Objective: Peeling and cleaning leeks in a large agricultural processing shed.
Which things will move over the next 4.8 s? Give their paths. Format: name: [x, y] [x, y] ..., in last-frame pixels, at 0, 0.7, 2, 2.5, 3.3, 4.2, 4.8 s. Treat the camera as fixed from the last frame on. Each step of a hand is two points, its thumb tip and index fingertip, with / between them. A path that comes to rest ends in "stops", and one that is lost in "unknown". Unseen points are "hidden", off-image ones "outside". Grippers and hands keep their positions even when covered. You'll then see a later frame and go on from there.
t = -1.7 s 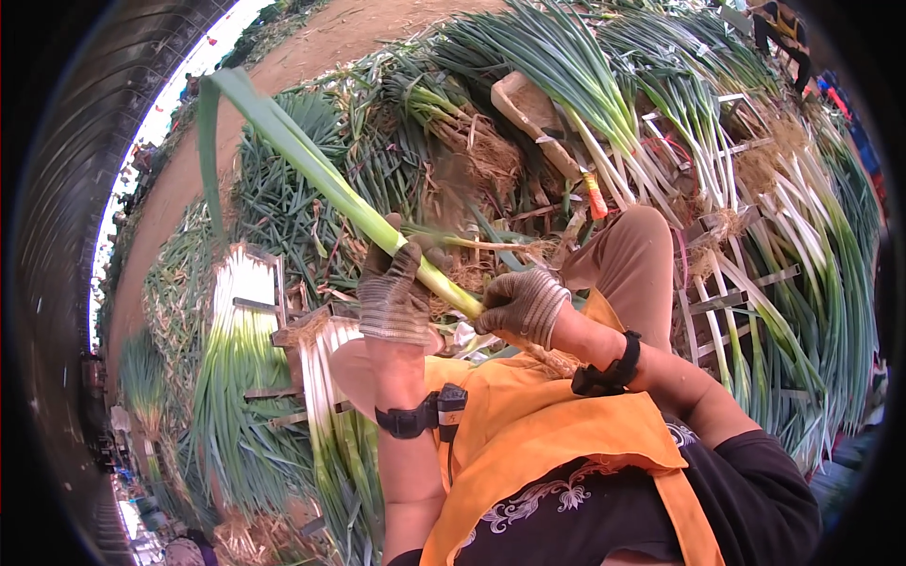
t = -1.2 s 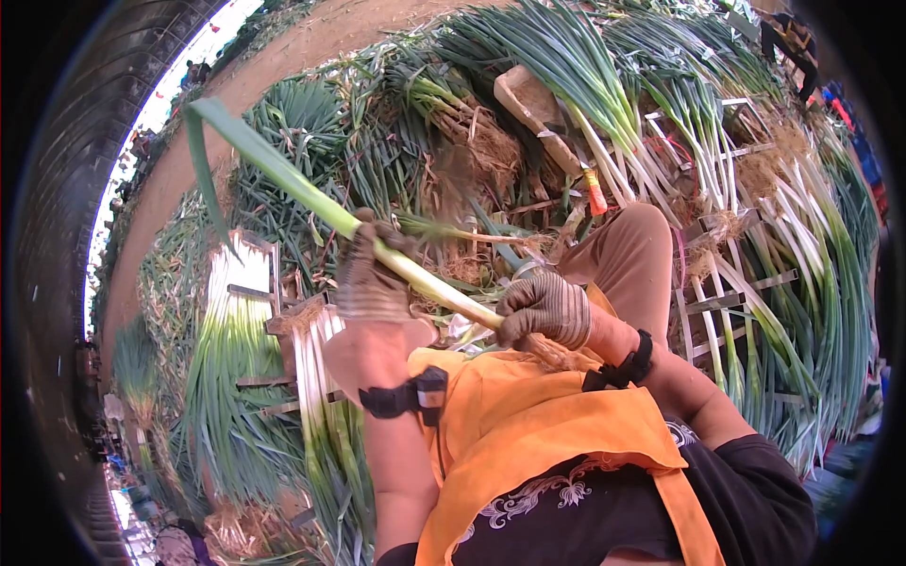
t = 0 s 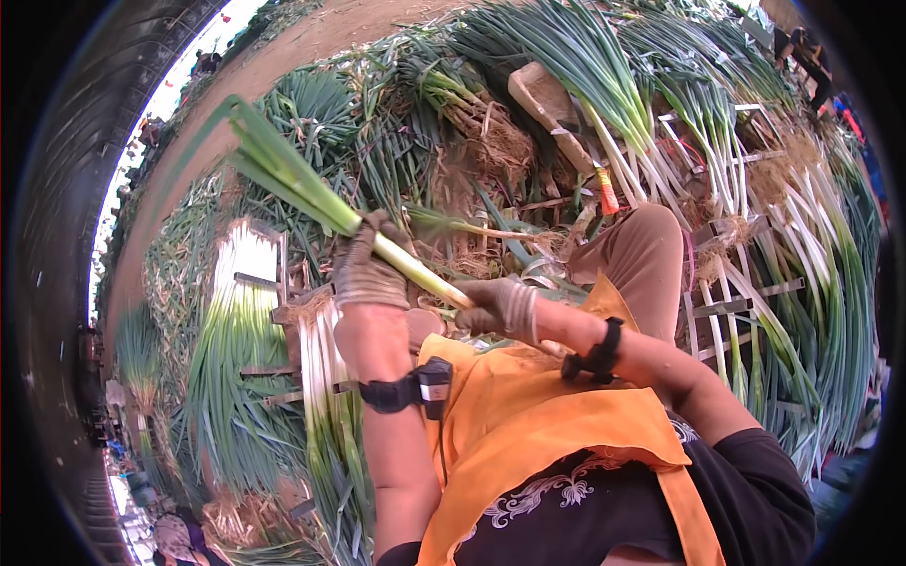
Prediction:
thick leek with green leaves: [375, 243] [415, 242] [387, 266] [385, 265] [349, 225] [403, 242] [417, 234]
left hand: [366, 222]/[363, 215] [421, 218]/[416, 206] [391, 234]/[381, 219] [382, 245]/[393, 222] [342, 207]/[351, 164] [397, 232]/[399, 215] [425, 218]/[420, 200]
right hand: [460, 328]/[452, 302] [500, 342]/[505, 326] [516, 354]/[516, 353] [516, 345]/[512, 346] [541, 312]/[541, 315] [496, 321]/[485, 324] [534, 319]/[531, 312]

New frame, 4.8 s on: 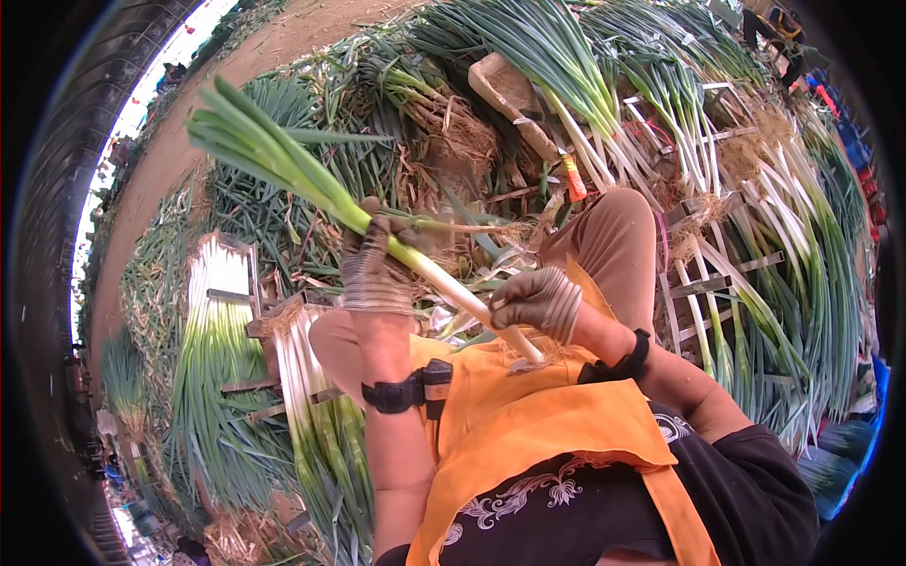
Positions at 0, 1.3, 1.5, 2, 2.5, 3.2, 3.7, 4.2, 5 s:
thick leek with green leaves: [379, 238] [298, 260] [353, 237] [401, 200] [579, 92] [619, 104] stops
slender leek with bent leaves: [450, 228] [450, 228] [450, 228] [450, 228] [450, 228] [422, 243] [435, 284] [387, 236] [422, 190]
left hand: [380, 223]/[374, 204] [286, 244]/[294, 246] [348, 222]/[342, 220] [392, 194]/[395, 188] [364, 218]/[366, 210] [352, 249]/[357, 248] [394, 266]/[414, 266] [349, 205]/[366, 191] [433, 263]/[442, 254]
right hand: [501, 315]/[497, 308] [657, 270]/[645, 252] [533, 304]/[524, 262] [521, 302]/[515, 303] [631, 170]/[622, 161] [475, 278]/[484, 277] [475, 317]/[488, 318] [496, 315]/[489, 304] [492, 271]/[481, 262]

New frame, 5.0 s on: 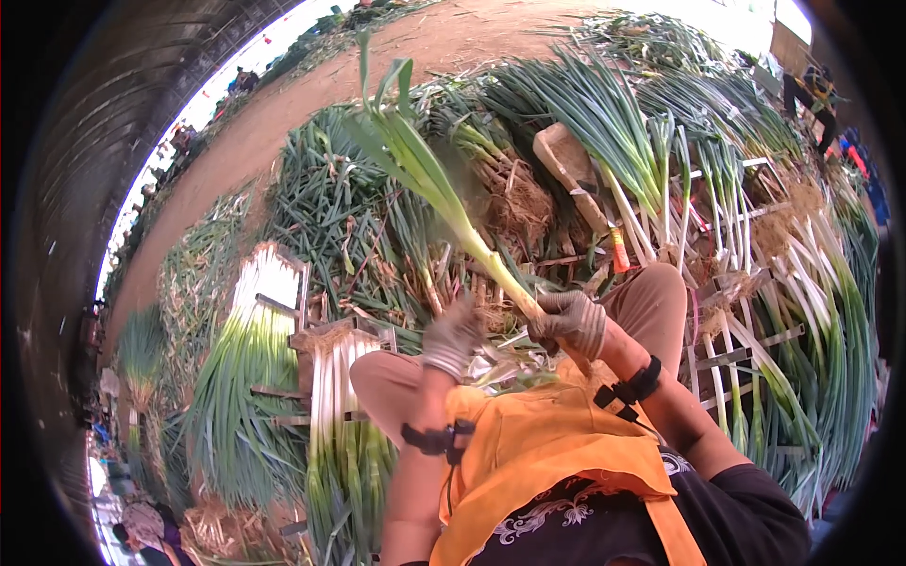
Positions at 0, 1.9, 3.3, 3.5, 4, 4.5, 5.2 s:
slender leek with bent leaves: [474, 246] [440, 302] [431, 241] [387, 270] [412, 286] [401, 281] [331, 296]
left hand: [476, 314]/[484, 307] [465, 292]/[464, 285] [456, 309]/[467, 298] [437, 285]/[448, 269] [459, 304]/[468, 321] [505, 374]/[509, 371] [311, 283]/[326, 269]
right hand: [532, 326]/[522, 317] [508, 386]/[501, 372] [512, 322]/[506, 303] [503, 342]/[499, 317] [516, 345]/[510, 318] [509, 340]/[501, 327] [544, 341]/[535, 338]

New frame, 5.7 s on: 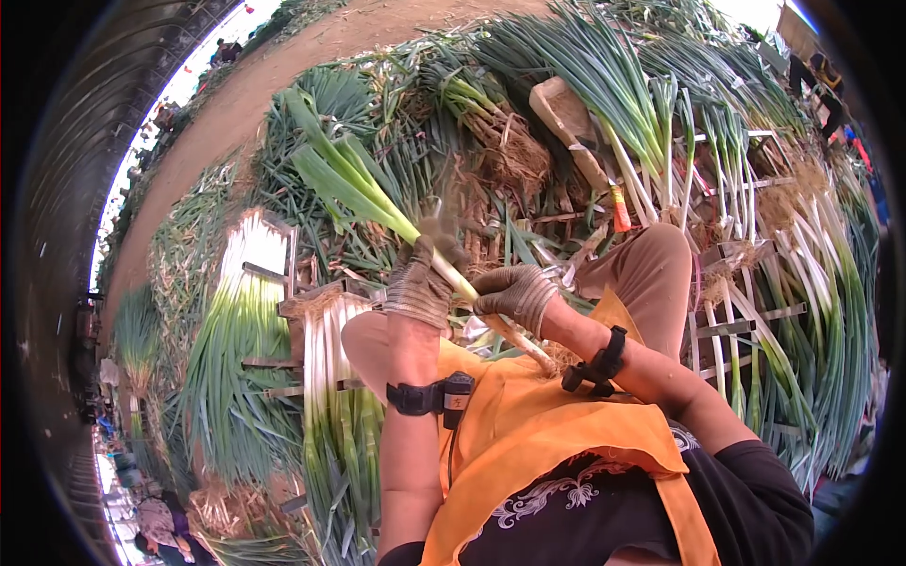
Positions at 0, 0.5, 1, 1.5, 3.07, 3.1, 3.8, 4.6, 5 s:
slender leek with bent leaves: [429, 255] [439, 254] [444, 254] [439, 256] [371, 275] [372, 272] [426, 249] [413, 258] [365, 263]
left hand: [421, 242]/[430, 229] [436, 242]/[439, 226] [442, 240]/[441, 226] [440, 245]/[434, 229] [327, 257]/[342, 230] [338, 258]/[352, 227] [421, 243]/[416, 217] [404, 247]/[401, 225] [347, 232]/[350, 227]
right hand: [477, 308]/[471, 291] [471, 299]/[476, 292] [483, 294]/[487, 289] [501, 297]/[497, 295] [522, 334]/[515, 317] [496, 345]/[490, 330] [497, 346]/[483, 341] [529, 345]/[525, 334] [494, 333]/[494, 324]

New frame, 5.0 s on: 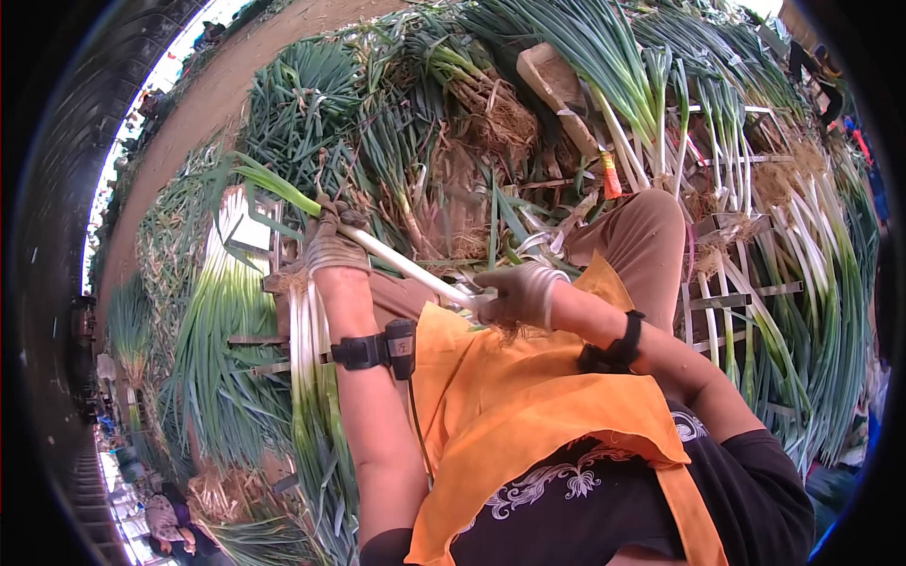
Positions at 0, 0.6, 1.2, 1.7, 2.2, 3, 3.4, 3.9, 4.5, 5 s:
slender leek with bent leaves: [343, 228] [345, 265] [337, 244] [350, 248] [349, 253] [347, 228] [431, 158] [480, 85] [387, 173] [326, 261]
left hand: [325, 198]/[328, 192] [326, 238]/[325, 240] [315, 225]/[323, 225] [331, 233]/[332, 233] [335, 234]/[332, 234] [318, 221]/[327, 204] [421, 155]/[425, 142] [504, 162]/[506, 164] [426, 175]/[432, 168] [265, 229]/[273, 230]
right hand: [477, 298]/[478, 288] [552, 380]/[559, 380] [485, 327]/[474, 317] [520, 321]/[513, 314] [499, 330]/[494, 310] [508, 279]/[500, 258] [537, 279]/[528, 277] [582, 255]/[566, 249] [515, 273]/[499, 280] [561, 321]/[550, 308]

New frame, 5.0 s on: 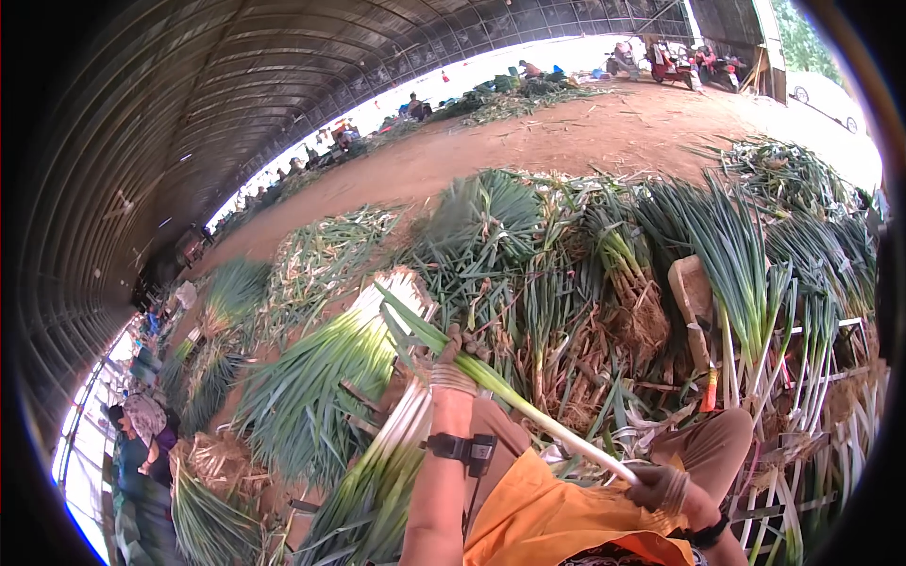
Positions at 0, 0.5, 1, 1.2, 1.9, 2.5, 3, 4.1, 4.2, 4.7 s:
slender leek with bent leaves: [488, 379] [557, 387] [531, 368] [506, 350] [553, 350] [575, 330] [554, 376] [567, 351] [578, 351] [580, 359]
left hand: [451, 330]/[456, 334] [451, 348]/[473, 346] [512, 348]/[522, 336] [481, 328]/[494, 311] [579, 381]/[583, 365] [602, 429]/[607, 430] [573, 395]/[587, 385] [566, 372]/[574, 365] [570, 378]/[578, 371] [572, 380]/[579, 377]
right hand: [628, 491]/[624, 480] [668, 470]/[666, 455] [633, 484]/[630, 486] [657, 487]/[654, 474] [599, 442]/[599, 423] [620, 436]/[619, 416] [601, 451]/[592, 433] [611, 359]/[595, 355] [594, 342]/[575, 337] [571, 354]/[564, 350]

